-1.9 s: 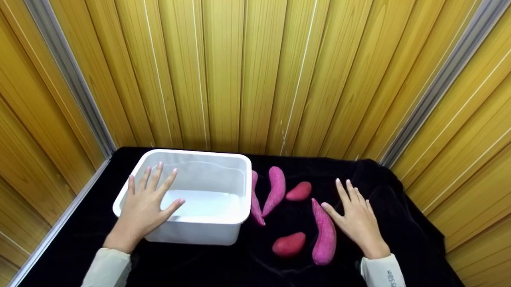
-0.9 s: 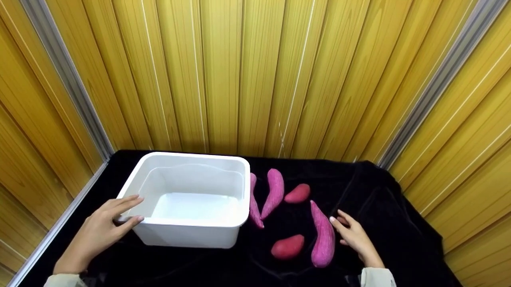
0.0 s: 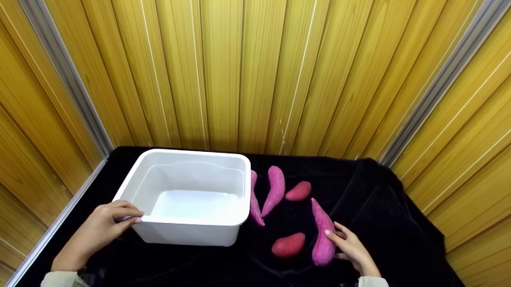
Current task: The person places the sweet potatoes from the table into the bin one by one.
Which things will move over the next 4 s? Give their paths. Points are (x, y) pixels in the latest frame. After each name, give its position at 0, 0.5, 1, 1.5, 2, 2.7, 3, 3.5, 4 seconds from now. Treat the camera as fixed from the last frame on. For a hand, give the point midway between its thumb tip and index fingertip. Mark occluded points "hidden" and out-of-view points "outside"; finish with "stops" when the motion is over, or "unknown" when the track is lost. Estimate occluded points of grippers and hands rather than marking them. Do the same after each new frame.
large curved purple sweet potato: (325, 234) (325, 233) (326, 233) (326, 233) (326, 229) (324, 218) (323, 212) (314, 202) (302, 192)
right hand: (334, 230) (334, 232) (334, 232) (334, 231) (336, 228) (334, 216) (332, 209) (322, 198) (309, 188)

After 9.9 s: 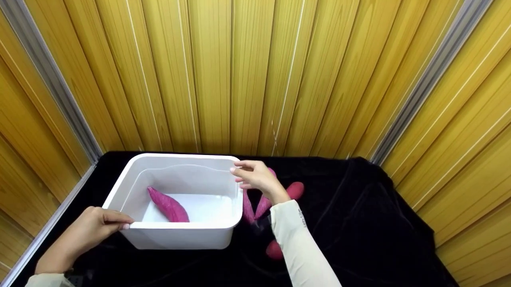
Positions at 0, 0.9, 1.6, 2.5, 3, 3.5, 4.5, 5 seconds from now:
plump red sweet potato: (275, 250) (275, 250) (275, 250) (275, 250) (279, 244) (279, 244) (277, 243) (279, 238)
right hand: (237, 170) (258, 195) (275, 223) (282, 248) (282, 248) (282, 248) (280, 245) (283, 238)

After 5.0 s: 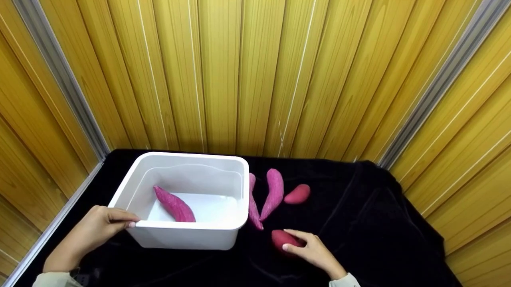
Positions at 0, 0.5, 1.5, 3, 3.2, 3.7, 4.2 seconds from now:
plump red sweet potato: (286, 242) (288, 238) (285, 222) (259, 188) (254, 185) (244, 179) (235, 173)
right hand: (288, 241) (292, 232) (290, 213) (263, 179) (259, 175) (248, 170) (239, 164)

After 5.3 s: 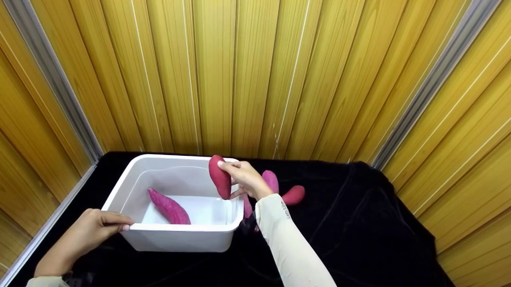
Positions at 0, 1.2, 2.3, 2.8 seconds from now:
plump red sweet potato: (220, 177) (215, 180) (221, 214) (221, 214)
right hand: (222, 169) (220, 170) (228, 172) (240, 168)

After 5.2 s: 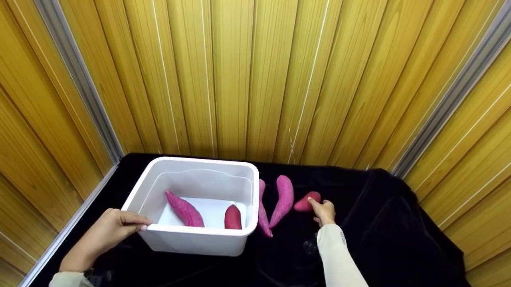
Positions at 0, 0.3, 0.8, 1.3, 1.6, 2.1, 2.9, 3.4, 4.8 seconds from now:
small red sweet potato: (307, 202) (307, 202) (307, 202) (307, 201) (306, 202) (308, 203) (308, 207) (304, 209) (295, 206)
right hand: (321, 202) (321, 203) (317, 205) (317, 202) (317, 202) (317, 203) (317, 207) (312, 207) (302, 202)

